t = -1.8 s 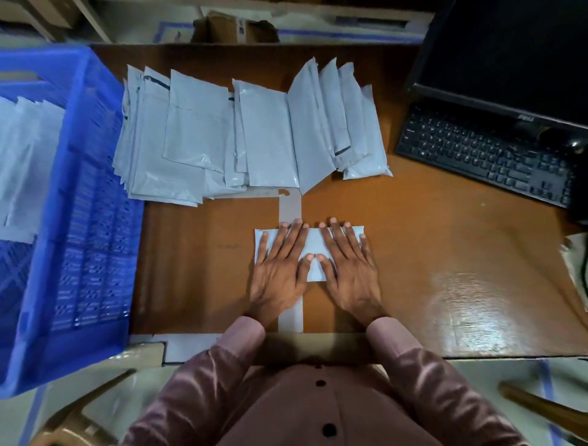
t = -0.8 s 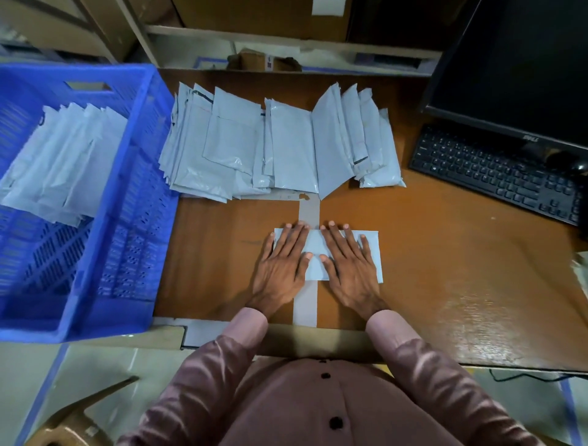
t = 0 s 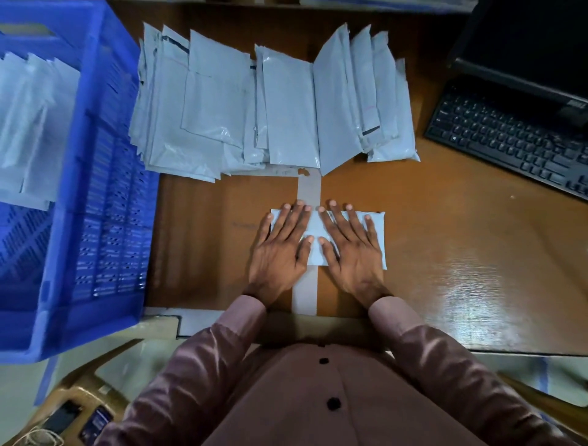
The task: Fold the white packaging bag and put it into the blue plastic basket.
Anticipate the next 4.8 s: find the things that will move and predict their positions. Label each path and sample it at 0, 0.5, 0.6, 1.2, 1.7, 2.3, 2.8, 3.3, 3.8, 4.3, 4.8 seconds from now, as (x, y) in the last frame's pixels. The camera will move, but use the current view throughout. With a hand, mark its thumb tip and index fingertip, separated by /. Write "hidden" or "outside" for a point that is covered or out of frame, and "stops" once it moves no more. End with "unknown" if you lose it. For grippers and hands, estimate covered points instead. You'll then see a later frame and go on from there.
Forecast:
white packaging bag: (327, 239) (327, 240) (328, 240) (329, 237) (328, 238) (335, 230) (330, 236) (327, 233) (328, 231) (321, 252) (315, 259)
left hand: (306, 238)/(303, 208) (320, 236)/(315, 205) (325, 237)/(321, 206) (324, 237)/(322, 206) (326, 237)/(322, 205) (308, 219)/(316, 209) (310, 247)/(310, 222) (320, 236)/(317, 204) (322, 236)/(318, 204) (305, 264)/(283, 249) (309, 261)/(303, 266)
right hand: (326, 238)/(328, 209) (345, 238)/(350, 208) (347, 239)/(352, 209) (348, 236)/(352, 207) (347, 237)/(353, 207) (368, 225)/(367, 207) (359, 256)/(359, 237) (343, 237)/(349, 207) (342, 235)/(347, 205) (338, 261)/(354, 240) (336, 281)/(337, 260)

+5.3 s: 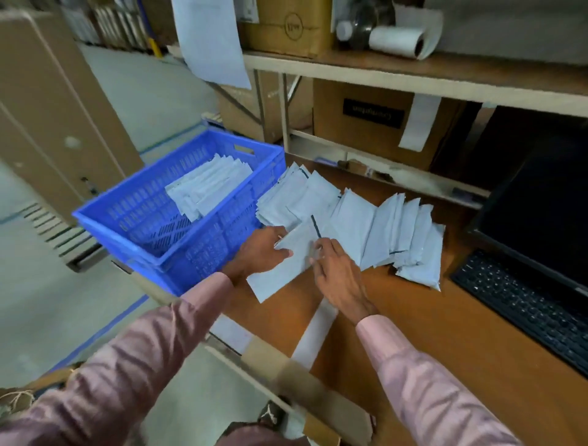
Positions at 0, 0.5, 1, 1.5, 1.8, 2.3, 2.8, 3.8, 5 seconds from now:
white packaging bag: (290, 257) (223, 180) (201, 178) (223, 196) (226, 199) (231, 204) (228, 198) stops
left hand: (293, 252)/(290, 245) (235, 172)/(235, 168) (207, 168)/(191, 166) (216, 187)/(216, 187) (216, 187)/(217, 187) (215, 187)/(217, 186) (217, 182)/(215, 176) (222, 186)/(213, 168) (224, 180)/(217, 164)
right hand: (311, 259)/(315, 243) (256, 154)/(256, 148) (226, 145)/(223, 143) (236, 177)/(239, 172) (238, 172)/(260, 166) (239, 177)/(245, 183) (238, 179)/(240, 183) (234, 174)/(237, 182) (241, 167)/(256, 173)

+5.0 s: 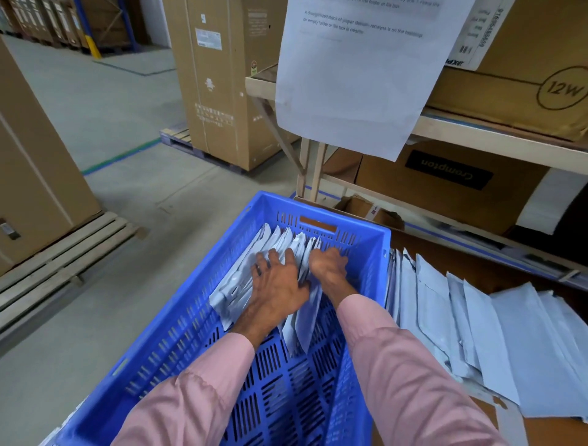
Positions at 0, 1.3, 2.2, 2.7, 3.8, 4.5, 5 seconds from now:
white packaging bag: (490, 340) (490, 340) (507, 338) (569, 359) (484, 442) outside outside
left hand: (308, 281)/(287, 250) (525, 333)/(511, 293) (519, 370)/(491, 342) (578, 358)/(566, 337) outside/(508, 445) outside/(488, 418) outside/(488, 417)
right hand: (318, 252)/(333, 254) (550, 328)/(552, 302) (524, 405)/(530, 366) outside outside/(552, 444) outside/(526, 438) outside/(522, 436)

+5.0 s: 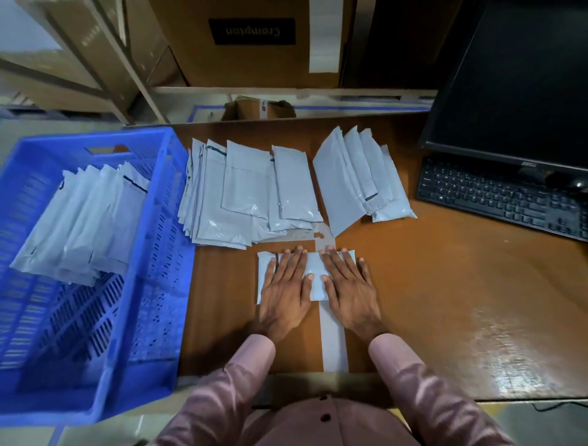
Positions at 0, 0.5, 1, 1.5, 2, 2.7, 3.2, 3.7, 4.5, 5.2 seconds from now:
white packaging bag: (306, 277) (306, 277) (306, 275) (307, 277) (309, 275) (308, 277) (320, 285) (312, 301) (312, 295) (312, 295)
left hand: (309, 274)/(303, 250) (292, 276)/(289, 251) (293, 274)/(290, 251) (296, 274)/(292, 252) (303, 276)/(300, 252) (300, 275)/(302, 253) (300, 285)/(308, 271) (299, 319)/(297, 306) (305, 295)/(300, 268) (305, 295)/(300, 268)
right hand: (328, 276)/(327, 252) (312, 277)/(312, 253) (312, 276)/(310, 252) (317, 276)/(319, 252) (325, 278)/(324, 253) (327, 276)/(323, 253) (336, 282)/(331, 267) (344, 320)/(348, 303) (323, 294)/(325, 267) (322, 294)/(324, 266)

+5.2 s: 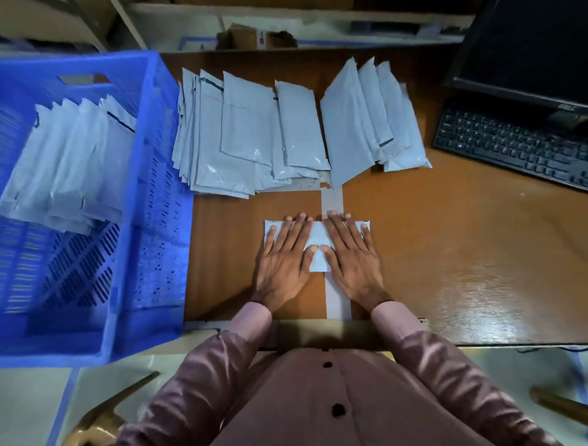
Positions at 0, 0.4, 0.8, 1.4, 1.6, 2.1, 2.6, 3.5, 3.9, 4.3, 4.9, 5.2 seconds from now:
white packaging bag: (317, 246) (317, 251) (318, 249) (318, 248) (318, 250) (321, 256) (320, 246) (317, 249) (316, 250) (314, 252) (315, 281) (272, 244)
left hand: (310, 247)/(305, 219) (302, 264)/(298, 229) (304, 263)/(296, 227) (303, 259)/(298, 226) (289, 281)/(299, 234) (287, 283)/(296, 251) (277, 227)/(268, 211) (303, 248)/(299, 222) (304, 248)/(299, 222) (304, 250)/(304, 224) (298, 268)/(312, 257) (246, 233)/(267, 222)
right hand: (328, 245)/(330, 218) (336, 260)/(338, 228) (333, 259)/(338, 225) (332, 258)/(336, 225) (336, 274)/(340, 227) (355, 269)/(343, 244) (360, 236)/(366, 213) (326, 250)/(326, 224) (327, 251)/(326, 223) (321, 251)/(329, 221) (327, 273)/(329, 252) (289, 250)/(292, 250)

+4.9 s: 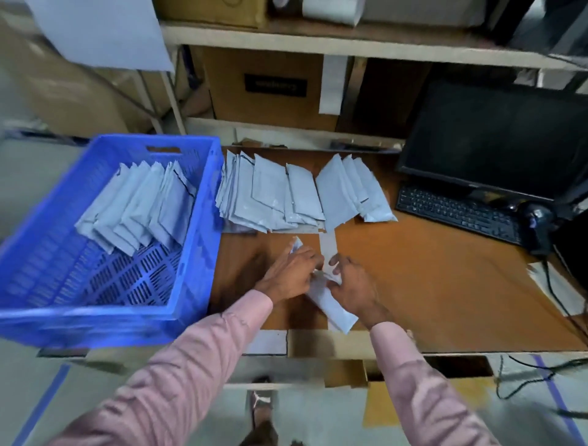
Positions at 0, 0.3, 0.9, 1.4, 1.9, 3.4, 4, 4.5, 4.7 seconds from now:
white packaging bag: (320, 287) (299, 234) (155, 168) (159, 185) (167, 198) (175, 199) stops
white packaging bag: (305, 192) (305, 192) (305, 192) (305, 192) (305, 192) (305, 192) (305, 192) (306, 198) (322, 213)
left hand: (307, 276)/(317, 269) (279, 230)/(294, 223) (148, 151)/(146, 144) (152, 177)/(158, 170) (153, 184)/(157, 177) (222, 170)/(230, 156) (292, 202)/(292, 188) (294, 211)/(297, 192) (307, 221)/(312, 189)
right hand: (329, 280)/(330, 265) (309, 240)/(312, 237) (166, 167)/(165, 165) (162, 181)/(167, 173) (168, 186)/(174, 192) (259, 177)/(260, 161) (307, 214)/(306, 201) (327, 209)/(322, 199) (354, 218)/(352, 211)

